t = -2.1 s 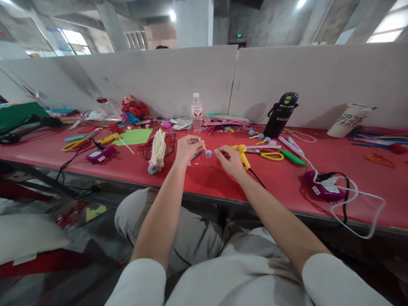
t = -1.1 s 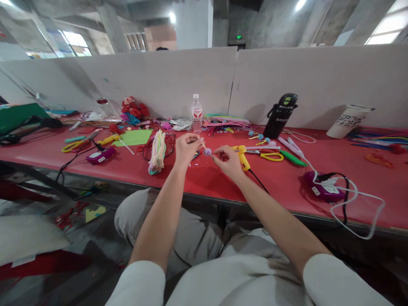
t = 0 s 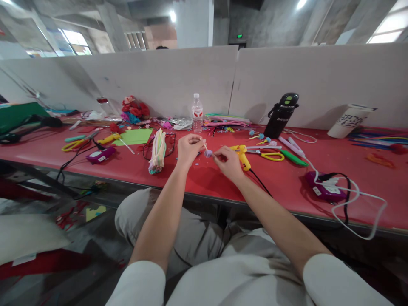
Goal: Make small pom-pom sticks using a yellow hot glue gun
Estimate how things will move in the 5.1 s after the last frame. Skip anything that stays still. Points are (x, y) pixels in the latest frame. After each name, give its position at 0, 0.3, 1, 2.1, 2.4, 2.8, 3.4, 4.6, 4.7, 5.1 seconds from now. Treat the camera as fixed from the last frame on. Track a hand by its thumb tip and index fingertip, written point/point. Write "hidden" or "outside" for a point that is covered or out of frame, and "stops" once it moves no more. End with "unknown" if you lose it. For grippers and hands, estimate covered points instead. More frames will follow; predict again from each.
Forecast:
purple pom-pom stick: (208, 152) (208, 151) (209, 153) (208, 148) (205, 145) (204, 144) (209, 148) (211, 150) (211, 150) (209, 146)
right hand: (213, 155)/(214, 158) (213, 155)/(215, 158) (213, 153)/(217, 153) (213, 156)/(213, 148) (216, 154)/(215, 147) (216, 154)/(215, 149) (216, 149)/(216, 149) (215, 149)/(215, 150) (215, 150)/(215, 150) (221, 146)/(218, 150)

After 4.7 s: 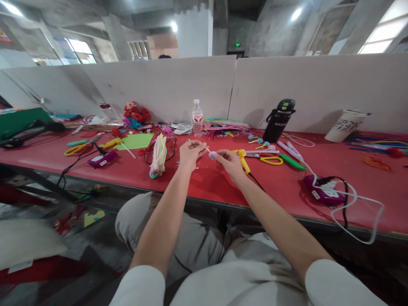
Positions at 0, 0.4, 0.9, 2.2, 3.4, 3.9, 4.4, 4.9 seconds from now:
purple pom-pom stick: (211, 154) (209, 150) (210, 150) (210, 153) (205, 159) (205, 158) (204, 156) (196, 153)
yellow hot glue gun: (241, 158) (241, 158) (241, 158) (241, 158) (230, 159) (230, 159) (230, 158) (236, 159)
left hand: (207, 143)/(201, 143) (203, 141)/(198, 142) (206, 145)/(201, 147) (207, 152)/(205, 153) (206, 150)/(202, 158) (206, 150)/(201, 158) (203, 148)/(201, 155) (195, 144)/(192, 151)
right hand: (215, 154)/(215, 154) (221, 150)/(218, 154) (214, 157)/(217, 152) (222, 168)/(230, 173) (226, 165)/(226, 170) (226, 165)/(228, 171) (226, 165)/(226, 170) (237, 168)/(246, 166)

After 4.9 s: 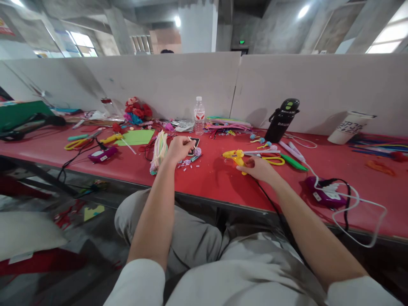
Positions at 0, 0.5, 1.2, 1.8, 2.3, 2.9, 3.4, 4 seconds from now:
purple pom-pom stick: (197, 151) (194, 150) (200, 158) (204, 160) (204, 159) (205, 161) (202, 158) (202, 156)
left hand: (196, 142)/(193, 149) (194, 141)/(191, 148) (201, 149)/(197, 156) (206, 151)/(201, 158) (207, 151)/(200, 158) (208, 151)/(201, 159) (204, 147)/(200, 155) (204, 146)/(200, 153)
right hand: (238, 168)/(247, 166) (198, 167)/(200, 165) (210, 155)/(207, 153) (211, 154)/(213, 153) (210, 155)/(210, 156) (208, 157)/(207, 157) stops

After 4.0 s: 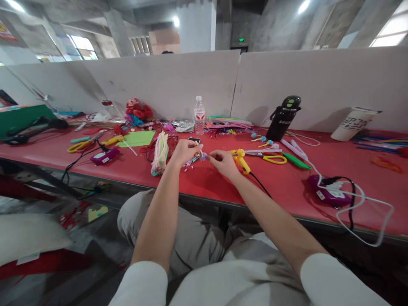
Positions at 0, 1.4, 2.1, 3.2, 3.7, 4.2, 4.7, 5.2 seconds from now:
purple pom-pom stick: (203, 156) (206, 157) (204, 146) (207, 155) (208, 156) (208, 156) (206, 154) (200, 153)
left hand: (204, 146)/(200, 153) (210, 148)/(205, 155) (201, 137)/(197, 143) (207, 144)/(202, 153) (209, 145)/(205, 154) (210, 146)/(205, 154) (207, 143)/(202, 153) (201, 141)/(197, 151)
right hand: (207, 157)/(209, 159) (210, 157)/(218, 158) (218, 160)/(225, 168) (230, 163)/(230, 164) (228, 164)/(226, 164) (227, 164)/(225, 162) (227, 165)/(227, 166) (238, 168)/(246, 164)

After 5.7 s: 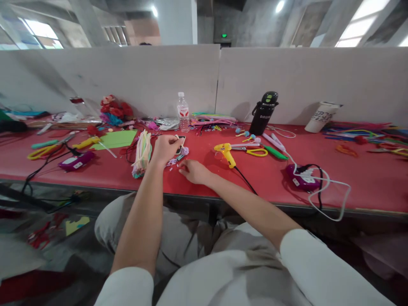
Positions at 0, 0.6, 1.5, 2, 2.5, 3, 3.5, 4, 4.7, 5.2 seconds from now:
purple pom-pom stick: (185, 150) (184, 150) (190, 152) (191, 154) (194, 156) (195, 159) (195, 159) (196, 159) (195, 154) (199, 155)
left hand: (184, 139)/(181, 147) (184, 138)/(180, 147) (190, 142)/(187, 150) (193, 144)/(189, 151) (197, 147)/(192, 155) (199, 150)/(190, 158) (199, 149)/(191, 157) (199, 148)/(193, 157) (197, 144)/(193, 152) (201, 143)/(196, 152)
right hand: (180, 170)/(179, 169) (171, 175)/(169, 176) (204, 160)/(204, 159) (205, 157)/(201, 156) (202, 157)/(203, 159) (203, 160)/(201, 159) (202, 160)/(200, 161) (203, 160)/(200, 161) (203, 158)/(203, 156) (202, 154)/(211, 155)

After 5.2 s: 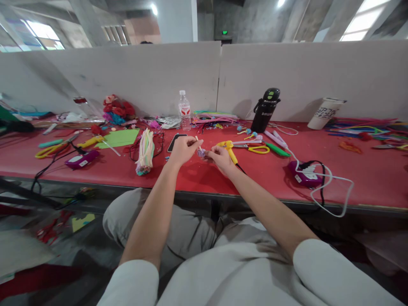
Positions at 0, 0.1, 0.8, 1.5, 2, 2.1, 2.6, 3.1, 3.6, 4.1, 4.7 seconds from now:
purple pom-pom stick: (201, 152) (201, 152) (202, 153) (203, 153) (200, 151) (201, 152) (203, 153) (200, 150) (194, 144) (192, 143) (194, 147)
left hand: (203, 141)/(199, 150) (203, 141)/(199, 150) (204, 142)/(200, 150) (205, 144)/(200, 152) (201, 142)/(199, 149) (202, 143)/(199, 151) (205, 144)/(202, 152) (201, 143)/(199, 149) (191, 137)/(189, 137) (190, 137)/(190, 136) (193, 136)/(192, 133)
right hand: (204, 151)/(214, 153) (204, 151)/(213, 153) (205, 152)/(213, 154) (205, 153)/(214, 153) (205, 152)/(209, 153) (204, 153)/(210, 154) (204, 154)/(213, 154) (205, 154)/(210, 154) (209, 147)/(213, 159) (205, 151)/(211, 161) (224, 156)/(233, 155)

